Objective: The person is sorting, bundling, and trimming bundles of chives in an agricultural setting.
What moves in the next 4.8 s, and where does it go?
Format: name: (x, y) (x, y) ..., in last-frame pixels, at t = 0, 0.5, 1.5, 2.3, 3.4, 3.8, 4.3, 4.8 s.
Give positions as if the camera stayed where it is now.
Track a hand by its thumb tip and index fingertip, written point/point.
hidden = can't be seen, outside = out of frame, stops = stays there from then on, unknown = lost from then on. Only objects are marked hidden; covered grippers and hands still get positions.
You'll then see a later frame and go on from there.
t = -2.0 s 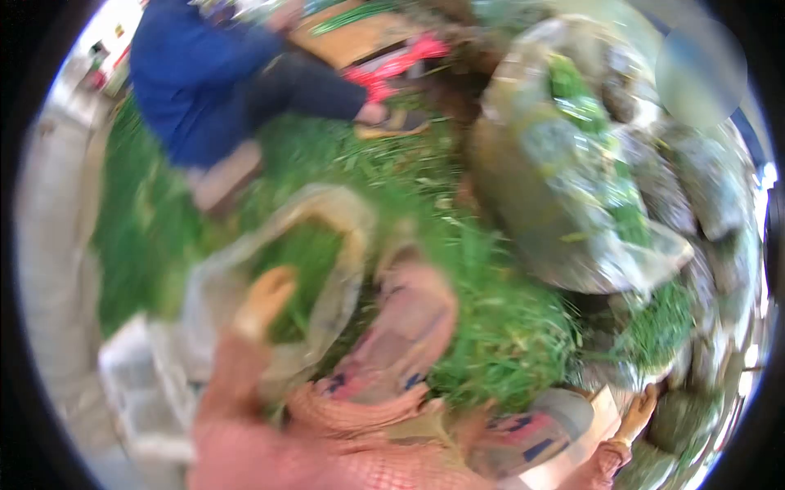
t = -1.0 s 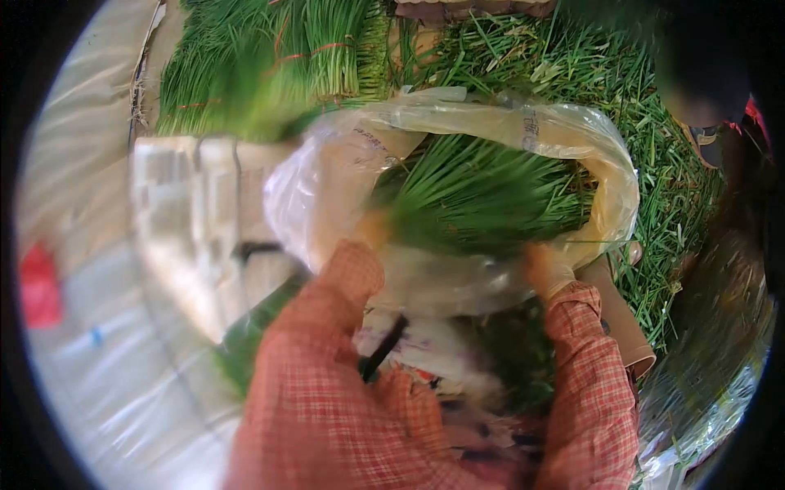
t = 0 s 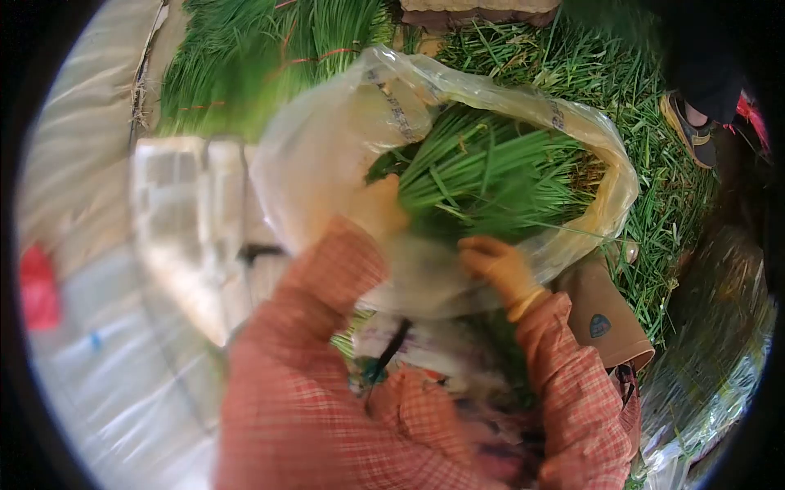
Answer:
clear plastic bag of loose chives: (444, 184) (453, 194) (451, 203) (482, 229) outside stops
bunch of green chives: (472, 181) (485, 190) (502, 205) (612, 270) outside outside outside hidden
left hand: (407, 212)/(396, 194) (426, 241)/(425, 223) (440, 263)/(437, 229) (462, 258)/(462, 247) unknown
right hand: (464, 250)/(461, 248) (467, 237)/(468, 231) (462, 240)/(460, 239) (600, 262)/(589, 245) outside unknown

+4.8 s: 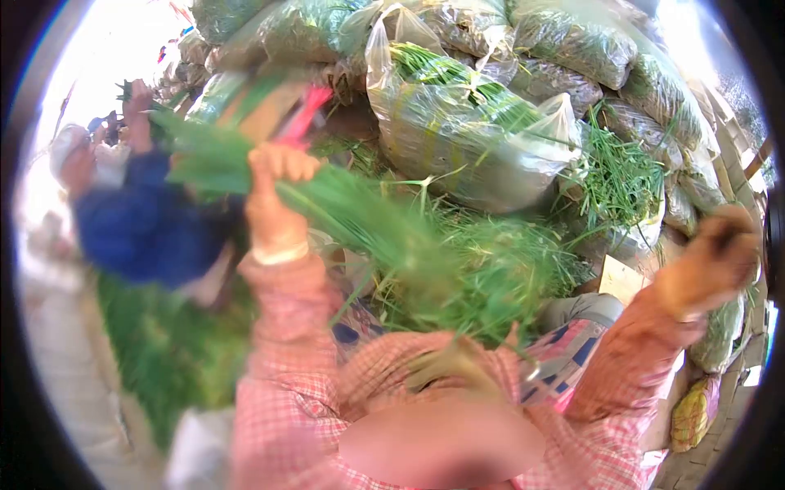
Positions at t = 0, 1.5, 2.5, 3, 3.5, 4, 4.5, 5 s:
bunch of green chives: (337, 202) (309, 223) (332, 269) (344, 278) (356, 310) (353, 307) (350, 292) (384, 277)
left hand: (253, 158)/(282, 172) (231, 158)/(238, 178) (223, 295)/(239, 301) (239, 311)/(251, 320) (251, 294)/(262, 310) (249, 302)/(258, 316) (255, 324)/(268, 327) (297, 317)/(299, 311)
right hand: (708, 207)/(708, 205) (530, 283)/(510, 244) (470, 231)/(477, 210) (404, 266)/(412, 279) (442, 243)/(433, 223) (514, 269)/(499, 255) (405, 274)/(402, 267) (463, 237)/(463, 245)

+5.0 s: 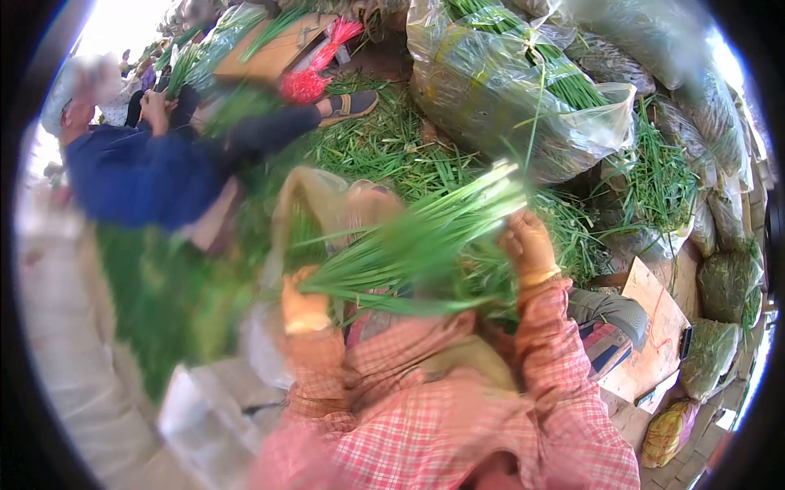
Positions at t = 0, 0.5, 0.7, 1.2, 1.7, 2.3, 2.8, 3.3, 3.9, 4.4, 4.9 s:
bunch of green chives: (405, 239) (381, 248) (378, 253) (377, 251) (373, 253) (346, 262) (340, 266) (347, 265) (334, 253) (244, 141) (573, 247)
left hand: (301, 277)/(303, 268) (302, 277)/(303, 276) (296, 282)/(304, 278) (308, 284)/(303, 279) (281, 286)/(301, 278) (228, 293)/(241, 278) (223, 280)/(241, 268) (232, 271)/(250, 271) (203, 219)/(222, 227) (105, 92)/(120, 112) (541, 398)/(541, 389)
right hand: (511, 212)/(510, 222) (500, 174)/(490, 169) (469, 196)/(463, 202) (468, 214)/(459, 203) (620, 191)/(630, 190) (516, 205)/(519, 199) (404, 238)/(398, 233) (562, 229)/(567, 214) (454, 298)/(451, 291) (536, 305)/(537, 275) (585, 247)/(545, 238)

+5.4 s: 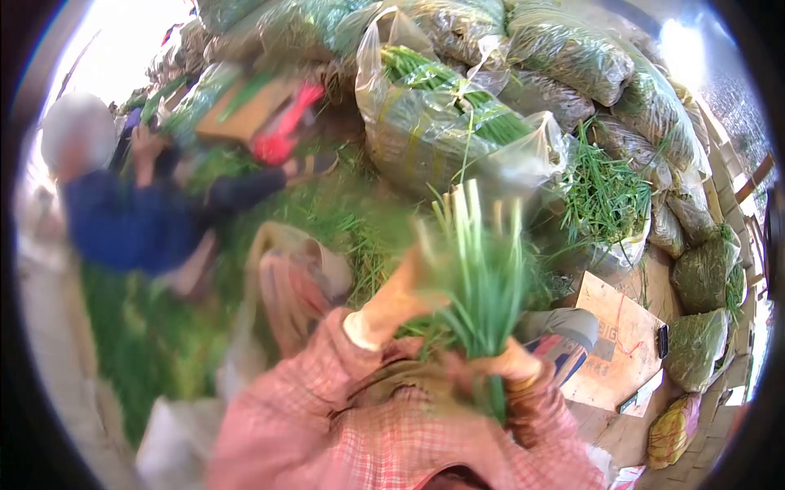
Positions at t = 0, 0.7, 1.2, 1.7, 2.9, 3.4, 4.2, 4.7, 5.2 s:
bunch of green chives: (481, 300) (456, 332) (453, 340) (470, 325) (442, 310) (457, 340) (367, 296) (347, 301) (363, 312)
left hand: (448, 293)/(439, 240) (312, 217)/(304, 212) (444, 272)/(438, 265) (369, 262)/(367, 253) (448, 279)/(453, 264) (446, 284)/(461, 273) (294, 238)/(303, 230) (298, 243)/(314, 238) (327, 242)/(342, 239)
right hand: (469, 361)/(458, 332) (441, 391)/(438, 375) (433, 389)/(434, 367) (450, 383)/(446, 371) (433, 364)/(473, 319) (413, 247)/(395, 238) (634, 204)/(631, 197) (340, 266)/(340, 241) (356, 206)/(355, 202)

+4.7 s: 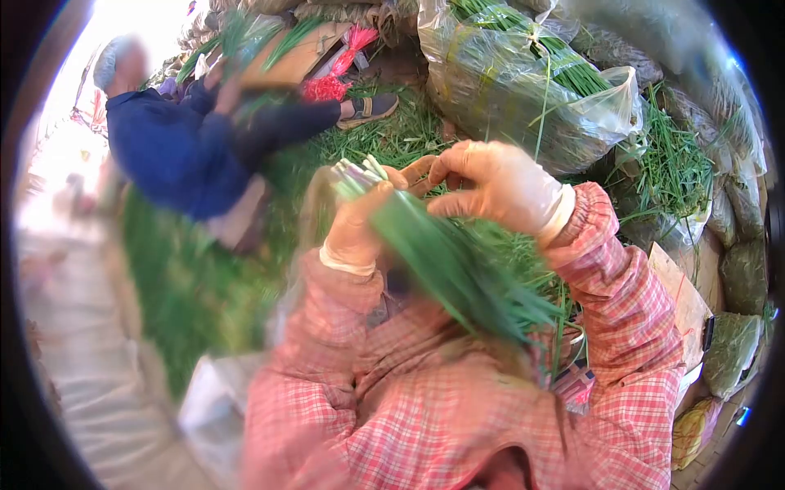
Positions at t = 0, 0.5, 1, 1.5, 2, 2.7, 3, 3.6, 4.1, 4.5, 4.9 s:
bunch of green chives: (442, 257) (455, 269) (336, 150) (337, 187) (364, 212) (426, 175) (535, 156) (525, 231) (398, 316) (365, 299) (362, 298)
bunch of green chives: (291, 40) (291, 40) (291, 40) (291, 40) (291, 40) (291, 40) (291, 40) (291, 40) (291, 40) (444, 200) (451, 217)
left hand: (385, 185)/(402, 180) (416, 186)/(432, 182) (239, 211)/(232, 202) (239, 220)/(248, 208) (325, 161)/(327, 152) (460, 295)/(456, 288) (502, 344)/(528, 320) (456, 335)/(467, 316) (330, 319)/(336, 315) (318, 309)/(322, 293) (324, 286)/(327, 284)
right hand: (437, 215)/(436, 185) (453, 144)/(452, 140) (600, 170)/(597, 158) (379, 214)/(363, 199) (467, 57)/(452, 53) (468, 175)/(386, 197) (523, 221)/(498, 185) (574, 177)/(567, 163) (298, 169)/(260, 88) (347, 222)/(310, 182) (381, 274)/(371, 219)

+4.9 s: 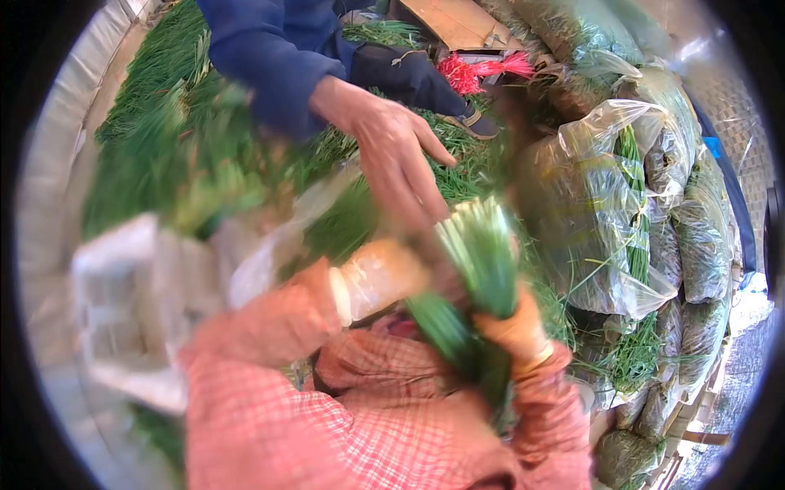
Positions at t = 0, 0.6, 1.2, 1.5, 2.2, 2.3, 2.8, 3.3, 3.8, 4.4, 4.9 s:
bunch of green chives: (439, 325) (409, 307) (430, 300) (444, 308) (462, 324) (469, 318) (475, 305) (481, 314) (470, 312) (485, 315) (496, 195)
bunch of green chives: (487, 276) (450, 304) hidden hidden hidden hidden hidden hidden hidden hidden hidden
left hand: (402, 284)/(407, 284) (415, 303)/(412, 252) (408, 272)/(413, 237) (434, 274)/(443, 235) (435, 272)/(458, 237) (439, 270)/(464, 240) (427, 261)/(468, 227) (453, 254)/(468, 228) (435, 255)/(455, 228) (430, 254)/(446, 212) (331, 94)/(318, 18)
right hand: (479, 320)/(493, 263) (451, 336)/(476, 288) (433, 327)/(455, 284) (416, 337)/(451, 293) (500, 274)/(505, 267) (507, 259)/(512, 257) (529, 206)/(536, 190) (501, 221)/(470, 204) (488, 269)/(485, 268) (522, 273)/(513, 266) (601, 361)/(596, 352)

